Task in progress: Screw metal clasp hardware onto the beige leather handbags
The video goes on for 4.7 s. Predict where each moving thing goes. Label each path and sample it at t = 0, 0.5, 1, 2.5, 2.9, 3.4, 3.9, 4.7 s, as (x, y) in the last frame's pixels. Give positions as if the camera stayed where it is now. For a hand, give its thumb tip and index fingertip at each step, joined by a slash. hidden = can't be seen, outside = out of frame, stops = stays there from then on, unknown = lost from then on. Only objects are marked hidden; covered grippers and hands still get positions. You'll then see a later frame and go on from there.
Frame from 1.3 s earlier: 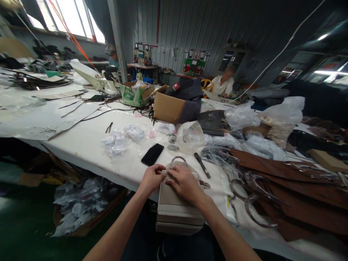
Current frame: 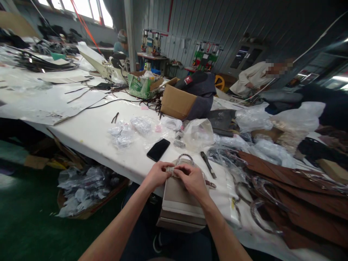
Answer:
left hand: (171, 174)/(174, 166) (171, 174)/(174, 166) (173, 173)/(175, 167) (172, 173)/(177, 166) (195, 179)/(199, 170) stops
right hand: (175, 169)/(174, 169) (174, 170)/(171, 171) (174, 174)/(170, 171) (202, 182)/(200, 178) (203, 180)/(200, 179) (204, 177)/(202, 172) (203, 175)/(199, 174) (202, 176)/(199, 177)

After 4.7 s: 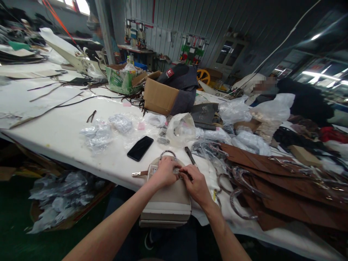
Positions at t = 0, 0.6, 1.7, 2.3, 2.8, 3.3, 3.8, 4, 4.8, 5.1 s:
dark metal hand tool: (190, 155) (190, 155) (190, 155) (204, 159) (191, 170) (190, 169) (186, 163) (184, 163) (186, 162) (186, 164)
right hand: (183, 172)/(180, 173) (183, 177)/(179, 172) (183, 175)/(180, 169) (200, 150)/(200, 149) (192, 153)/(192, 169) (193, 152)/(194, 169) (181, 140)/(187, 154) (184, 139)/(190, 154) (186, 136)/(192, 151) (184, 149)/(188, 164)

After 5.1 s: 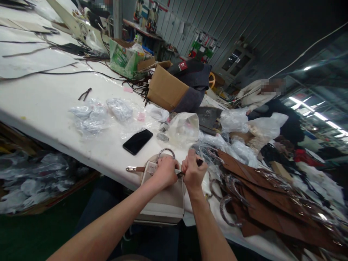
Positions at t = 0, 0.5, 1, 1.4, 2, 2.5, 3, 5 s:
beige leather handbag: (161, 192) (161, 192) (161, 195) (158, 194) (156, 195) stops
dark metal hand tool: (189, 168) (191, 175) (195, 177) (166, 168) (158, 169) (157, 166) stops
left hand: (173, 174)/(178, 171) (173, 175)/(178, 172) (146, 167)/(148, 162) (146, 169)/(149, 166) (149, 169)/(148, 166) (147, 170)/(146, 167) (148, 170)/(147, 168) (144, 169)/(147, 166)
right hand: (191, 152)/(190, 168) (192, 159)/(189, 175) (201, 157)/(194, 160) (177, 149)/(171, 168) (162, 151)/(161, 169) (163, 137)/(165, 154) (167, 139)/(168, 159) (172, 143)/(169, 161)

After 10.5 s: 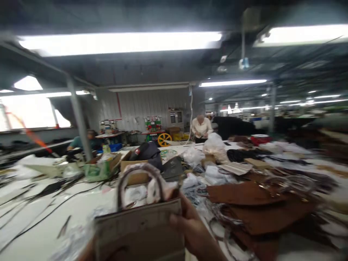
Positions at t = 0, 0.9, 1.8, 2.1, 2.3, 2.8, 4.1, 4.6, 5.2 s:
beige leather handbag: (139, 233) outside outside outside outside outside outside outside outside
right hand: (172, 222)/(165, 203) outside (175, 235)/(176, 234) (178, 238)/(176, 226) (178, 238)/(174, 231) (179, 237)/(175, 230) unknown

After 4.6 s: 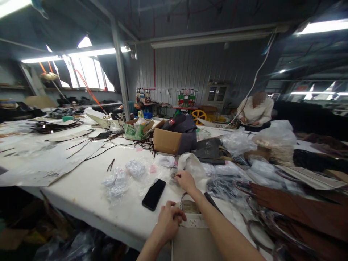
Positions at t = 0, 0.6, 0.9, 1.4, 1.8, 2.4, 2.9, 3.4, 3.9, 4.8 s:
beige leather handbag: (191, 241) (194, 250) outside outside outside (197, 260) outside outside outside outside
silver metal clasp: hidden (181, 175) (196, 197) (193, 223) stops
left hand: (178, 221)/(185, 221) (179, 221)/(185, 220) (183, 217)/(186, 220) (186, 223)/(184, 219) (186, 222)/(184, 220) (188, 222)/(185, 220) (189, 223)/(184, 221) (188, 223)/(184, 222) (188, 224)/(183, 221) (188, 225)/(180, 211)
right hand: (176, 177)/(174, 178) (180, 172)/(180, 175) (197, 199)/(194, 195) (197, 221)/(193, 222) (196, 219)/(192, 220) (196, 221)/(191, 223) (199, 223)/(191, 224) (200, 224)/(191, 221) (202, 231)/(190, 225) (209, 200)/(211, 200)

